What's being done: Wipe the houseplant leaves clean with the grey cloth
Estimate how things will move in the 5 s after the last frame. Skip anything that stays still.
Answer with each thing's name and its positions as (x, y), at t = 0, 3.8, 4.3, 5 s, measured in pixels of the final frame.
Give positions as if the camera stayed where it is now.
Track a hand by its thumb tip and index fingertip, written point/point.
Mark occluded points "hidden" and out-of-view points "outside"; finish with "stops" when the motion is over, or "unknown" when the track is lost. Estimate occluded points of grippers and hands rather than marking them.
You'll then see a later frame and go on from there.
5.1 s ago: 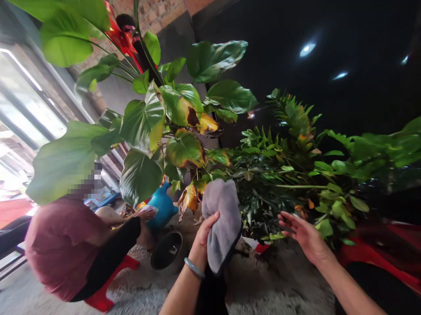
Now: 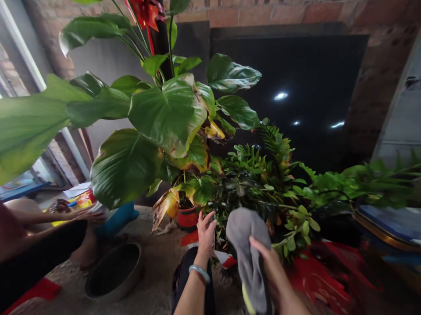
grey cloth with yellow underside: (249, 254) (245, 256) (252, 262) (270, 251)
left hand: (213, 220)/(213, 213) (221, 227)/(218, 219) (218, 219)/(215, 217) (217, 216)/(213, 221)
right hand: (246, 242)/(244, 245) (249, 243)/(244, 238) (254, 236)/(252, 237) (276, 230)/(271, 230)

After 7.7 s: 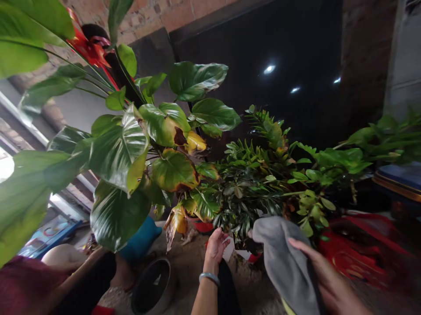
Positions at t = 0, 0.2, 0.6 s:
grey cloth with yellow underside: hidden (285, 200) (298, 255)

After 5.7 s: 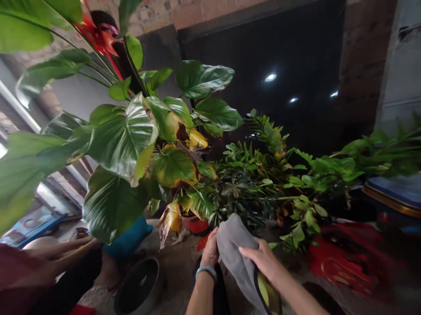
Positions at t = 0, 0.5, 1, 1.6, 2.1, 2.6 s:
grey cloth with yellow underside: (242, 258) (245, 259) (250, 258) (255, 260) (272, 234) (265, 204)
left hand: (224, 231)/(222, 229) (225, 230)/(223, 229) (223, 228)/(220, 230) (219, 222)/(221, 227) stops
right hand: (239, 242)/(235, 239) (243, 246)/(240, 242) (248, 240)/(248, 240) (255, 242)/(255, 244) (275, 218)/(275, 217) (271, 197)/(272, 196)

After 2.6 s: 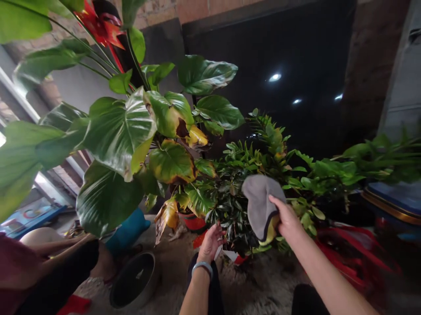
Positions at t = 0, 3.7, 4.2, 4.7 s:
grey cloth with yellow underside: (263, 206) (221, 210) (221, 226) (224, 233)
right hand: (270, 198)/(271, 198) (225, 217)/(224, 213) (227, 227)/(224, 223) (232, 237)/(227, 232)

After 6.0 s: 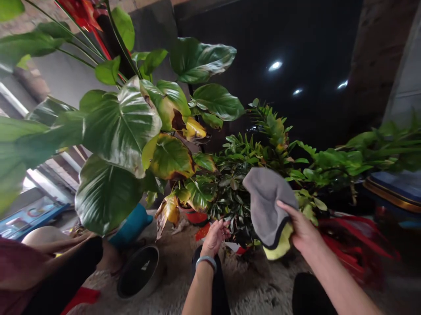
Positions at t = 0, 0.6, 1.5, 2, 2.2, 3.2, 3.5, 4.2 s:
grey cloth with yellow underside: (269, 208) (260, 208) (284, 220) (282, 231) (269, 204) (266, 207) (251, 251) hidden
left hand: (224, 220)/(223, 224) (223, 221)/(222, 226) (222, 221)/(223, 227) (221, 220)/(222, 222) (221, 221)/(222, 223) (221, 222)/(223, 224) (220, 222)/(221, 227) (216, 231)/(218, 232)
right hand: (276, 207)/(275, 204) (268, 200)/(268, 198) (286, 208)/(284, 205) (284, 214)/(280, 210) (272, 199)/(273, 197) (268, 204)/(269, 201) (257, 231)/(256, 231) unknown

